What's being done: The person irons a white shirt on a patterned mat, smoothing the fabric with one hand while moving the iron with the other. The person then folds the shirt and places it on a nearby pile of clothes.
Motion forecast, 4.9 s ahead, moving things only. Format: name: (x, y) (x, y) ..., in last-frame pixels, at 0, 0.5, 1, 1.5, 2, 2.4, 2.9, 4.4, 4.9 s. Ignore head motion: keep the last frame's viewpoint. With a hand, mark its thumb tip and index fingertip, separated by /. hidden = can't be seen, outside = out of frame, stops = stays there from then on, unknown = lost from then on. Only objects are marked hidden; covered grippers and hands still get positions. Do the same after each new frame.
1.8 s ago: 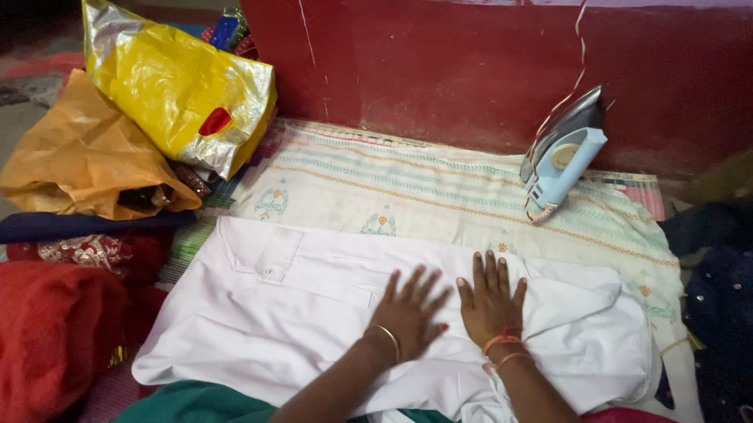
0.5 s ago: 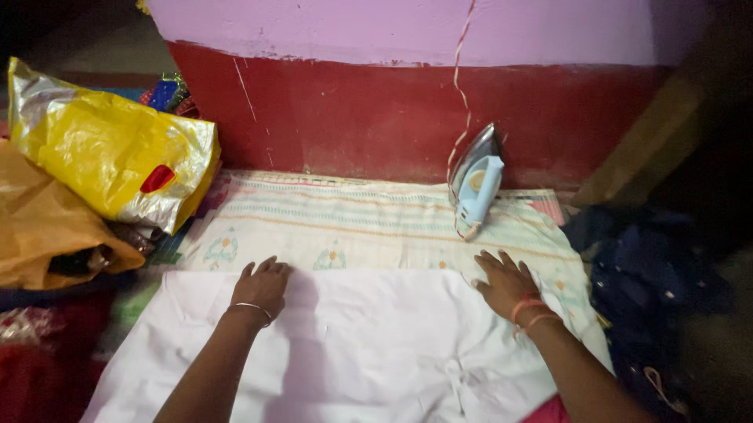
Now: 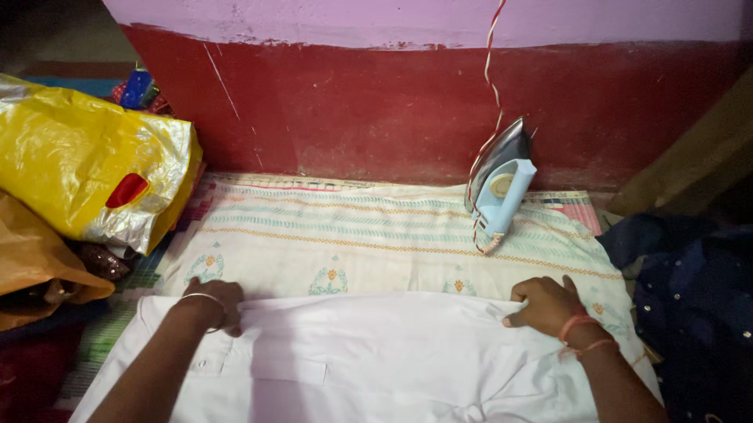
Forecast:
white shirt: (371, 367) (388, 308) (376, 295) (382, 290) (382, 290) (376, 286) (375, 275) (379, 295) (368, 310)
light blue clothes iron: (500, 186) (500, 186) (500, 186) (540, 182) (582, 171) stops
left hand: (235, 334)/(238, 304) (261, 241)/(259, 237) (285, 232)/(282, 210) (392, 256)/(399, 222) (385, 255)/(383, 222) (278, 238)/(280, 220) (289, 231)/(274, 200) outside outside
right hand: (506, 326)/(519, 311) (517, 257)/(523, 247) (515, 236)/(528, 207) (542, 216)/(547, 203) (579, 199)/(600, 186) (491, 246)/(497, 235) (481, 226)/(494, 194) (569, 375)/(572, 366) (558, 364)/(582, 340)

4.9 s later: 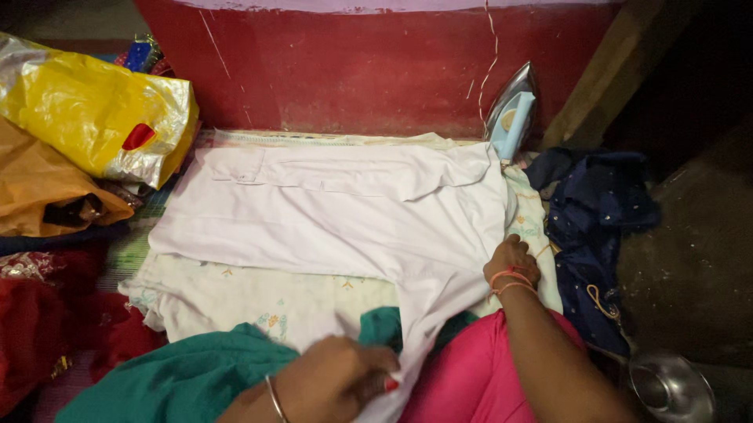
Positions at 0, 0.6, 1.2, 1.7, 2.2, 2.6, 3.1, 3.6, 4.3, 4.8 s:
white shirt: (347, 214) (353, 213) (350, 216) (349, 218) (352, 217) (350, 214) (355, 225) (368, 216) (363, 208) (370, 213)
left hand: (371, 391)/(383, 380) outside/(351, 386) outside/(357, 420) (289, 313)/(283, 306) outside outside (259, 280)/(257, 278) (214, 243)/(201, 248) (174, 224)/(153, 219) (172, 268)/(167, 268)
right hand: (496, 263)/(515, 244) (458, 290)/(447, 265) (440, 315)/(430, 286) (435, 284)/(433, 278) (467, 273)/(458, 270) (473, 284)/(462, 288) (482, 276)/(507, 247) (391, 287)/(368, 252) (409, 280)/(380, 254) (415, 278)/(392, 259)

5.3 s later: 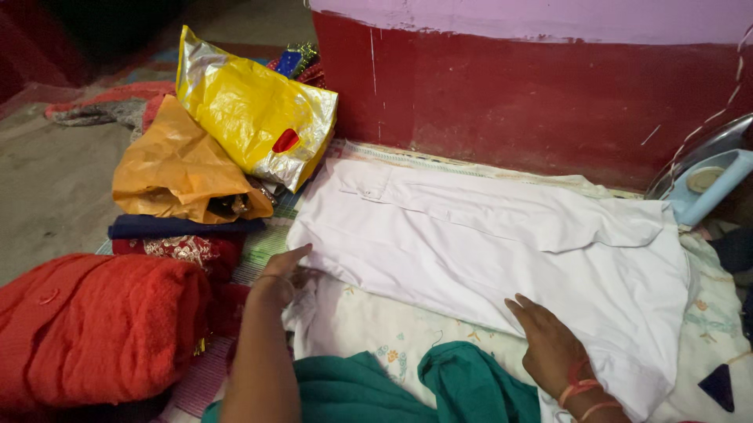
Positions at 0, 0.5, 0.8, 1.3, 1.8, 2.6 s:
white shirt: (494, 256) (501, 243) (511, 254) (480, 249) (480, 238) (444, 236)
left hand: (308, 249)/(307, 254) (307, 249)/(298, 250) (373, 261)/(378, 237) (369, 244)/(362, 231) (335, 221)/(351, 233) (296, 204)/(300, 207)
right hand: (539, 346)/(508, 303) (449, 315)/(459, 273) (387, 287)/(406, 245) (394, 269)/(401, 253) (364, 215)/(374, 194) (294, 276)/(305, 242)

